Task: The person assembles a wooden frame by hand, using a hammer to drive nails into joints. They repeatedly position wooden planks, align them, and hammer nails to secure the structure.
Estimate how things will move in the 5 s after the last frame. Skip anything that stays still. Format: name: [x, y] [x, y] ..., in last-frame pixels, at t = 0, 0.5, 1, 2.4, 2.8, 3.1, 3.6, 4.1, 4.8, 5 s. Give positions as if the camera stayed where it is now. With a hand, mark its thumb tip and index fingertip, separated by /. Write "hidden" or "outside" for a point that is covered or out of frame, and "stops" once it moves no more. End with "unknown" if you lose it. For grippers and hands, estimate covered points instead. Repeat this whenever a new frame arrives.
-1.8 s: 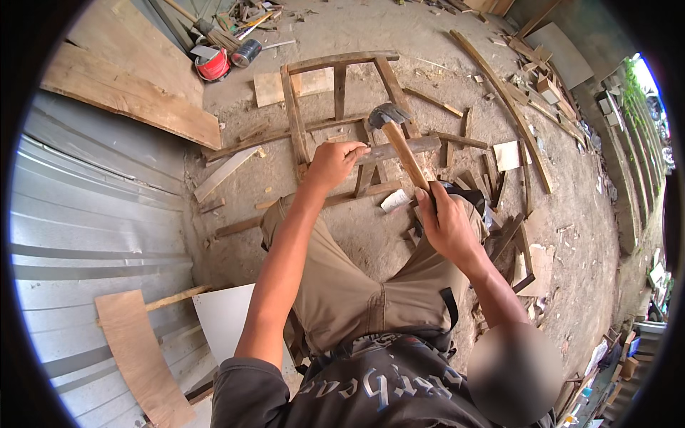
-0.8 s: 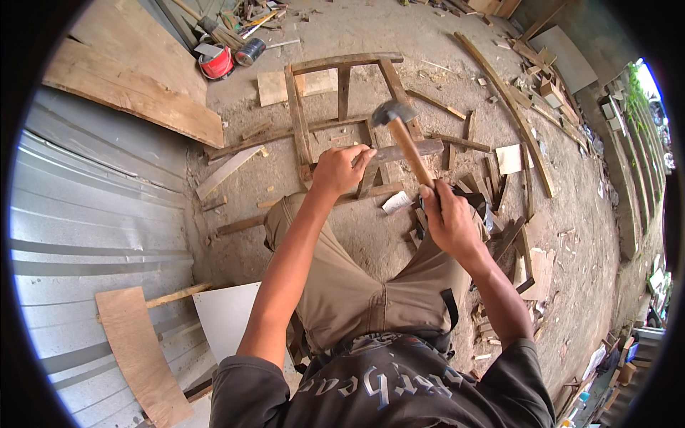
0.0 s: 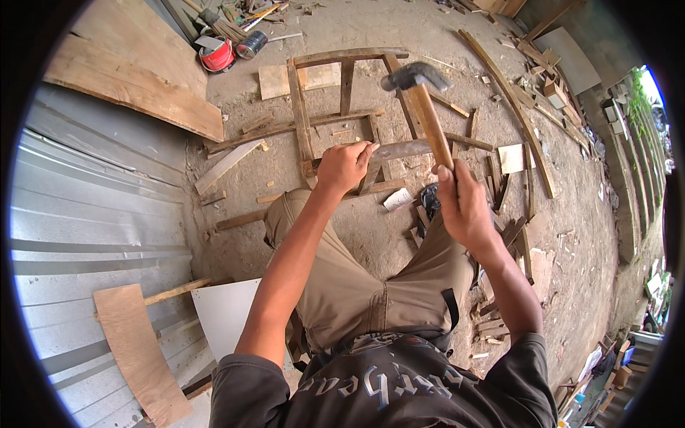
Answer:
claw hammer with wooden handle: [432, 128] [410, 157] [432, 134] [420, 165] [513, 143] [418, 194] [401, 188] [415, 171] [413, 210] [423, 180]
left hand: [374, 147]/[371, 148] [377, 148]/[371, 148] [375, 149]/[371, 148] [364, 175]/[352, 160] [353, 168]/[349, 162] stops
right hand: [440, 174]/[447, 181] [430, 191]/[440, 195] [441, 184]/[450, 185] [424, 208]/[432, 205] [461, 201]/[437, 183] [428, 222]/[413, 233] [414, 221]/[405, 230] [420, 210]/[409, 220] [422, 231]/[413, 251] [433, 217]/[416, 235]

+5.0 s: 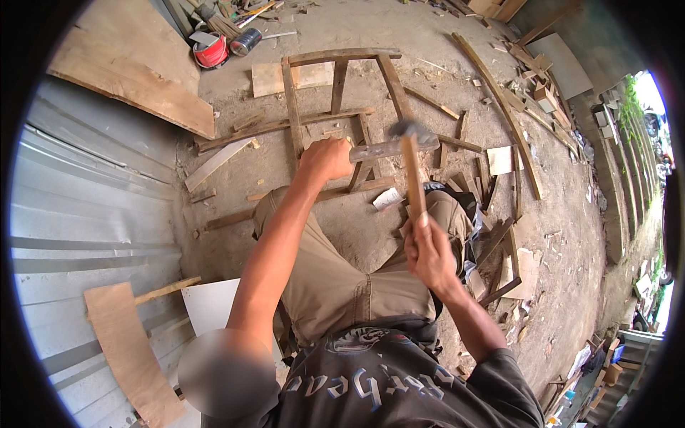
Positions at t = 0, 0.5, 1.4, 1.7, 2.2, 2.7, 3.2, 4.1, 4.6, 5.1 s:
claw hammer with wooden handle: [414, 180] [401, 192] [416, 164] [401, 169] [399, 163] [428, 172] [398, 180] [389, 181] [391, 176] [395, 178]
right hand: [424, 216]/[407, 234] [410, 223]/[400, 241] [416, 209]/[403, 212] [406, 207]/[398, 219] [412, 202]/[401, 216] [429, 210]/[412, 223] [407, 217]/[400, 235] [396, 214]/[392, 226] [405, 210]/[398, 217] [405, 212]/[396, 224]

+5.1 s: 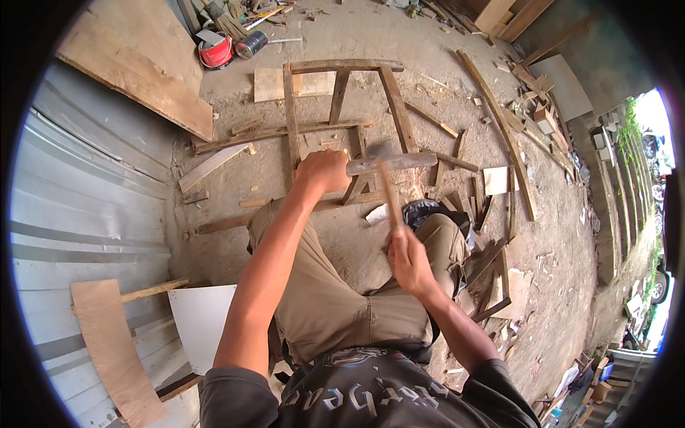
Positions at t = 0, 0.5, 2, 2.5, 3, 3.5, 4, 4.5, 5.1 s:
claw hammer with wooden handle: [390, 195] [390, 194] [429, 165] [421, 183] [389, 198] [405, 189] [393, 191] [469, 161] [459, 210]
left hand: [342, 178]/[336, 174] [343, 178]/[336, 170] [337, 180]/[334, 174] [342, 177]/[336, 173] [339, 177]/[338, 171] [346, 179]/[336, 170] [343, 179]/[332, 171] [351, 175]/[342, 159] [280, 154]/[279, 155]
right hand: [398, 230]/[388, 241] [397, 226]/[391, 239] [435, 215]/[417, 231] [417, 224]/[404, 238] [404, 228]/[397, 245] [408, 227]/[398, 244] [399, 226]/[394, 247] [460, 185]/[447, 194] [442, 125]/[442, 138]

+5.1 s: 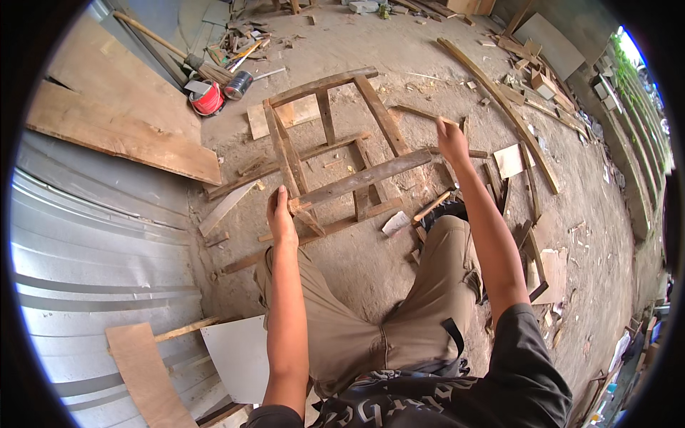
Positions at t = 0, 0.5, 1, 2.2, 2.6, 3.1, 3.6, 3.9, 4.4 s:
wooden chair frame: [334, 153] [335, 151] [335, 153] [344, 159] [357, 157] [347, 160] [334, 174] [342, 149] [381, 144]
left hand: [280, 186]/[282, 187] [300, 172]/[299, 177] [305, 167]/[303, 173] [324, 186]/[321, 203] [330, 181]/[329, 195] [334, 119]/[340, 140] [354, 109]/[351, 130] [240, 202]/[263, 199] [326, 107]/[369, 118]
right hand: [435, 120]/[440, 132] [372, 120]/[385, 134] [378, 122]/[393, 128] [423, 165]/[429, 177] [437, 168]/[440, 179] [427, 155]/[433, 156] [361, 194]/[386, 178] [420, 125]/[432, 128] [492, 124]/[473, 137]

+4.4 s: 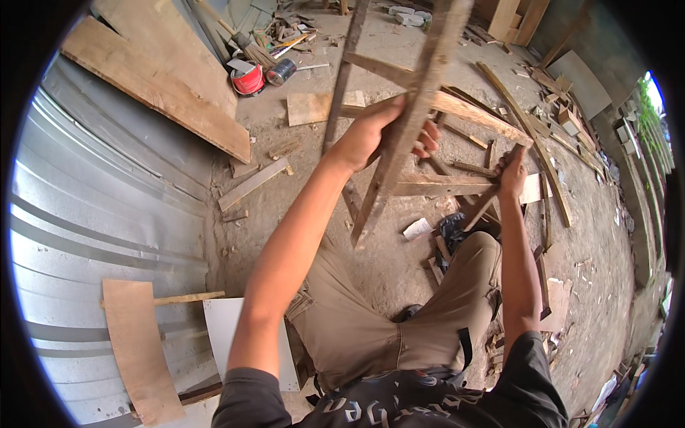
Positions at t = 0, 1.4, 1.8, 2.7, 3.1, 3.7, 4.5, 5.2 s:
wooden chair frame: [423, 144] [354, 153] [352, 137] [377, 135] [392, 141] [382, 141] [366, 139] [375, 150]
left hand: [391, 95]/[424, 113] [430, 102]/[435, 129] [389, 127]/[380, 148] [409, 148]/[395, 136] [423, 174]/[415, 142] [417, 172]/[408, 141] [410, 178]/[401, 142] [376, 194]/[375, 158]
right hand: [520, 145]/[502, 156] [431, 200]/[428, 195] [394, 186]/[399, 185] [435, 172]/[421, 184] [466, 239]/[465, 242] [464, 243]/[464, 239] [501, 250]/[501, 241] [452, 157]/[455, 154]

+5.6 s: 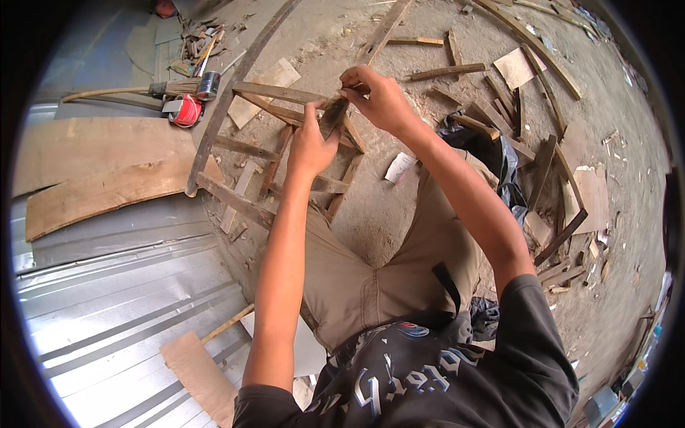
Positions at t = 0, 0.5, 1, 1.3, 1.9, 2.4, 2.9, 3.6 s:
wooden chair frame: [287, 137] [273, 131] [273, 133] [272, 134] [287, 105] [330, 126] [335, 159] [329, 166]
small metal nail: [347, 89] [347, 75] [380, 80] [395, 90] [331, 72] [249, 62] [265, 142] [270, 155]
left hand: [342, 127]/[323, 102] [346, 124]/[301, 100] [345, 129]/[307, 100] [320, 116]/[289, 91] [210, 58]/[221, 68] [235, 116]/[253, 115] [280, 161]/[279, 153] [284, 169]/[278, 156]
right hand: [345, 91]/[346, 79] [342, 78]/[349, 69] [381, 76]/[389, 74] [400, 83]/[408, 82] [291, 25]/[302, 13] [253, 62]/[256, 49] [261, 149]/[259, 138] [266, 160]/[265, 150]

